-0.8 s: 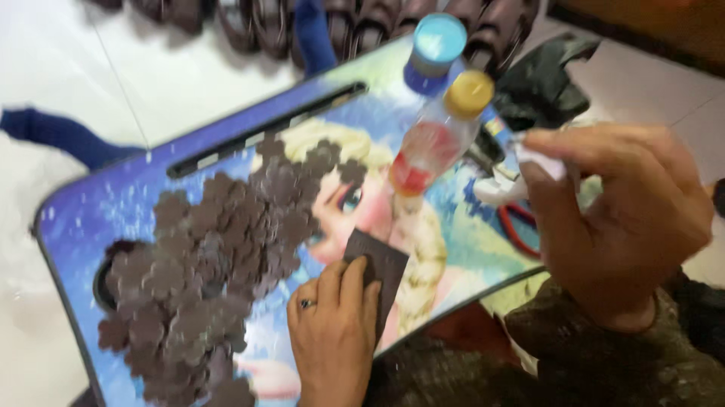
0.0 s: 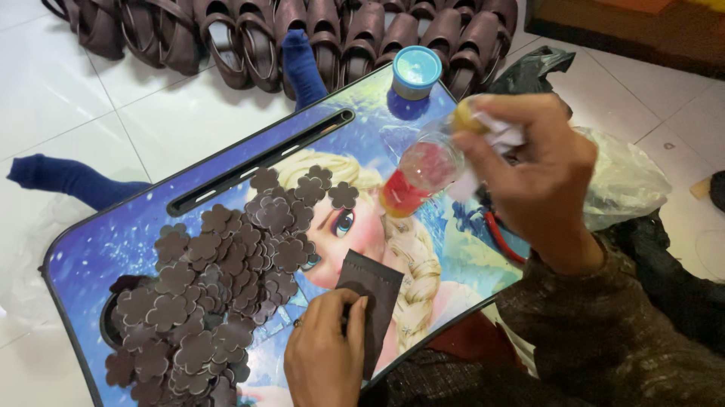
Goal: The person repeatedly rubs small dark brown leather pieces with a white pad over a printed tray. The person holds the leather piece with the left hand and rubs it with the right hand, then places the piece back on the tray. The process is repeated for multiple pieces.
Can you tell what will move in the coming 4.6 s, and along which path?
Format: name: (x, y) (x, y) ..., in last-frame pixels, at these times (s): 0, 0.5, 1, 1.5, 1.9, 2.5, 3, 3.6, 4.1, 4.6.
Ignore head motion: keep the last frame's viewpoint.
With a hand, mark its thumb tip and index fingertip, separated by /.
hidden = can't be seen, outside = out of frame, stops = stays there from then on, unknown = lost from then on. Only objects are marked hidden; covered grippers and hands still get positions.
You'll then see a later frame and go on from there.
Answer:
clear plastic bottle with yellow cap and red label: (431, 164) (451, 203) (427, 160) (435, 153) stops
small white pad: (498, 130) (485, 124) (471, 118) (365, 288) (375, 291) (369, 284) (369, 300) (364, 274) (386, 312) (384, 288)
left hand: (360, 298)/(348, 300) (350, 311)/(335, 302) (356, 329)/(343, 312) (373, 327)/(361, 306) (373, 324)/(359, 305) stops
right hand: (461, 127)/(477, 103) (519, 147)/(496, 147) (480, 136)/(475, 113) (385, 302)/(362, 288) (398, 314)/(372, 290) (384, 289)/(370, 277) (379, 295)/(369, 286) (373, 277)/(367, 271) (393, 307)/(385, 298) (394, 289)/(385, 280)

